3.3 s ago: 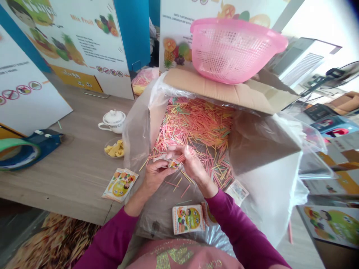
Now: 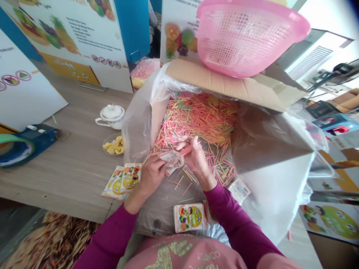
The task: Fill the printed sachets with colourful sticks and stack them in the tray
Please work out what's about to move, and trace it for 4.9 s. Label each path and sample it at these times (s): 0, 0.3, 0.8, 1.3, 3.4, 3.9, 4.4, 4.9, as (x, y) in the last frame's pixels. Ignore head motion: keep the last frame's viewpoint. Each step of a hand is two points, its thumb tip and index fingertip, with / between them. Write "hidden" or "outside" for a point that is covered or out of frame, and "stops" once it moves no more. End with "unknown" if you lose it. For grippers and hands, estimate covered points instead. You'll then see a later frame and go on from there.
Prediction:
printed fruit sachet: (171, 161) (170, 160) (170, 161) (168, 160) (123, 181) stops
bunch of colourful sticks: hidden hidden hidden hidden hidden (205, 99) (199, 146) (197, 156)

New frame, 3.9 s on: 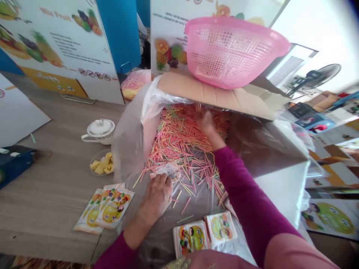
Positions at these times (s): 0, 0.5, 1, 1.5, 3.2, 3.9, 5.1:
printed fruit sachet: (167, 173) (167, 173) (168, 174) (169, 175) (123, 206) stops
bunch of colourful sticks: (199, 109) (197, 158) (196, 169) (191, 173) hidden hidden hidden
bunch of colourful sticks: hidden hidden hidden hidden hidden (198, 148) (197, 169)
right hand: (195, 112)/(192, 116) (190, 160)/(194, 161) (196, 157)/(185, 162) (201, 159)/(177, 168) (196, 112)/(195, 113) (188, 143)/(196, 151) (200, 153)/(185, 158)

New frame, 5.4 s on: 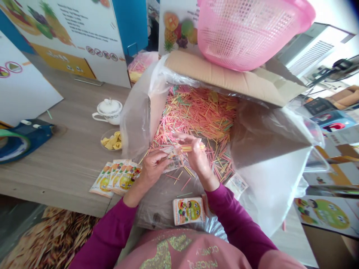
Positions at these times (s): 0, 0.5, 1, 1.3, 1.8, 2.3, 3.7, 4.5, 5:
printed fruit sachet: (170, 156) (169, 152) (174, 153) (173, 153) (170, 156) (169, 155) (163, 160) (141, 185) (123, 190)
bunch of colourful sticks: (191, 148) (190, 150) (186, 149) (185, 149) (178, 149) (173, 154) hidden hidden hidden
left hand: (173, 158)/(170, 161) (176, 159)/(173, 158) (178, 163)/(178, 159) (178, 164)/(178, 161) (175, 161)/(174, 159) (174, 164)/(173, 159) (170, 168)/(171, 164) (142, 182)/(141, 190) (158, 166)/(163, 164)
right hand: (197, 136)/(178, 142) (194, 141)/(175, 141) (183, 138)/(168, 151) (181, 139)/(168, 153) (173, 143)/(160, 152) (172, 148)/(159, 150) (167, 174)/(158, 162) (180, 136)/(176, 136) unknown

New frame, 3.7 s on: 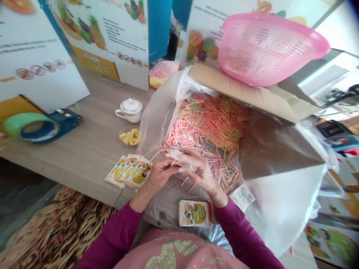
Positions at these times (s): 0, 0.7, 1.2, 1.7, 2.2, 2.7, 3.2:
printed fruit sachet: (177, 158) (154, 179) (139, 182) stops
bunch of colourful sticks: hidden hidden hidden hidden (216, 140) (215, 149) (213, 155)
left hand: (183, 167)/(184, 164) (155, 176)/(153, 184) (171, 164)/(175, 163) (178, 167)/(181, 165) (181, 165)/(180, 167) (180, 164)/(180, 168) (177, 162)/(179, 166)
right hand: (182, 170)/(175, 158) (196, 138)/(191, 137) unknown

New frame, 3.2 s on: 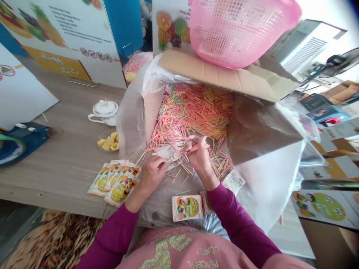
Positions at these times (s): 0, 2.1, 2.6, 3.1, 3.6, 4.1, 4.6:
printed fruit sachet: (167, 155) (120, 183) stops
bunch of colourful sticks: hidden hidden hidden hidden (200, 137) (198, 149) (190, 148)
left hand: (164, 162)/(166, 165) (164, 168)/(168, 161) (165, 167)/(168, 163) (167, 166)/(170, 165) (166, 166)/(169, 166) (168, 163)/(170, 165) (175, 160)/(175, 158)

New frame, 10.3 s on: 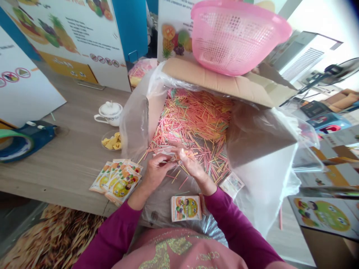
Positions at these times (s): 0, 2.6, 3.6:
printed fruit sachet: (168, 155) (127, 186) (127, 186)
bunch of colourful sticks: hidden (224, 106) (195, 146)
left hand: (177, 162)/(174, 162) (166, 167)/(169, 169) (166, 168)/(168, 171)
right hand: (179, 150)/(166, 152) (218, 105)/(216, 107) (198, 132)/(185, 138)

